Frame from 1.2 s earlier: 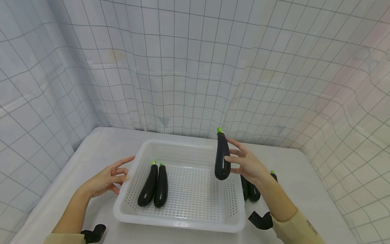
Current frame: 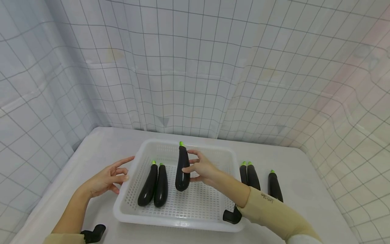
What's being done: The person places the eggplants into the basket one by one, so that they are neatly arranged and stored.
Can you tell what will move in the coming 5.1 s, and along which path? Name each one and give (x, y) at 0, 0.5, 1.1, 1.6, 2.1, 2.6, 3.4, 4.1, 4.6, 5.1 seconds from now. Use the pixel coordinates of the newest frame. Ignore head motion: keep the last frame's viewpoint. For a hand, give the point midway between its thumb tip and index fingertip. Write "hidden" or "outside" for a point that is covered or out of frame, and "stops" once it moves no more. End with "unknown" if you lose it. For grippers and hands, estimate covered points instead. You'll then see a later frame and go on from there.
dark purple eggplant: (183, 168) (179, 175) (177, 182) (175, 185) (174, 186) (174, 190) stops
right hand: (179, 160) (175, 168) (171, 173) (168, 175) (167, 176) (167, 179) (176, 160) (206, 141) (235, 137) (263, 146)

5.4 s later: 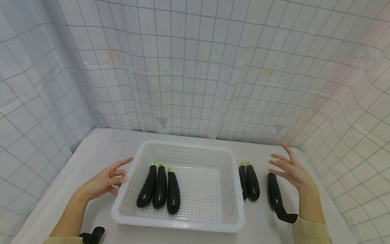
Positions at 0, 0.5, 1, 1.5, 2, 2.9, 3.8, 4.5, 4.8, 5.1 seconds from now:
dark purple eggplant: (274, 192) (274, 192) (274, 192) (274, 192) (274, 192) (273, 186) (264, 166) (234, 163) (219, 168) (207, 176)
right hand: (273, 151) (286, 167) (282, 174) (276, 177) (270, 180) (270, 175) (261, 156) (231, 152) (217, 157) (203, 164)

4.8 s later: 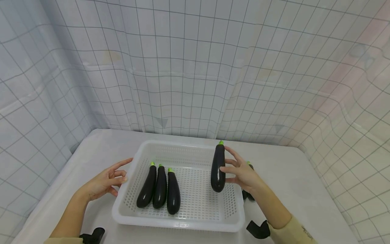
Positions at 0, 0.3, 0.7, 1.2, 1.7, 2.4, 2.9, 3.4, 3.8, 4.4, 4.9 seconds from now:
dark purple eggplant: (218, 167) (206, 176) (195, 183) (189, 189) (189, 193) (191, 195) (188, 195) (191, 195) stops
right hand: (217, 157) (203, 164) (192, 171) (185, 177) (185, 183) (185, 185) (186, 185) (191, 171) (204, 157) (244, 148) (259, 158)

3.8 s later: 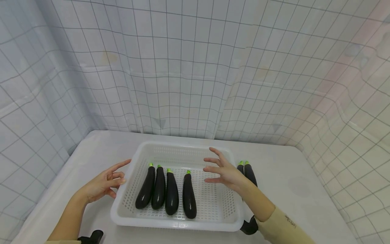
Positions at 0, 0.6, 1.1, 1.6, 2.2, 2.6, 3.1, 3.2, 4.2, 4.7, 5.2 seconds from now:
dark purple eggplant: (250, 177) (250, 177) (250, 177) (250, 177) (250, 181) (250, 181) (251, 180) (252, 179) (248, 166) (234, 168) (217, 175)
right hand: (202, 157) (242, 147) (257, 157) (256, 164) (249, 169) (248, 170) (248, 170) (248, 170) (244, 156) (229, 158) (212, 164)

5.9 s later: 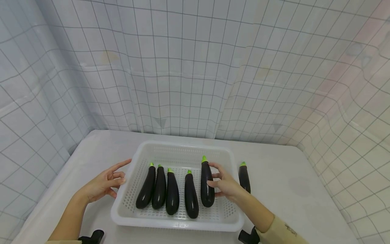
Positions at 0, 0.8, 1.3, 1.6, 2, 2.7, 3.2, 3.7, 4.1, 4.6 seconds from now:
dark purple eggplant: (207, 183) (201, 192) (198, 193) stops
right hand: (201, 172) (194, 181) (192, 182) (191, 183) (191, 183) (203, 161) (223, 149) (247, 149) (253, 157) (251, 165)

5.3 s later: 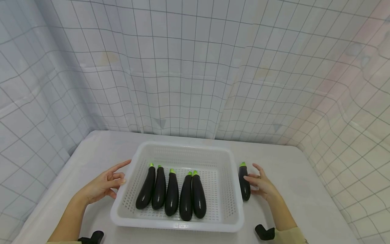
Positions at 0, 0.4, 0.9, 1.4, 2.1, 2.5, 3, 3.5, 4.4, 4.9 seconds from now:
dark purple eggplant: (244, 182) (244, 183) (244, 182) (247, 178) (246, 167) (235, 168) (224, 174) (216, 177) (211, 186) (211, 185)
right hand: (243, 170) (240, 172) (240, 173) (244, 169) (244, 158) (231, 159) (218, 164) (208, 173) (201, 185) (202, 186)

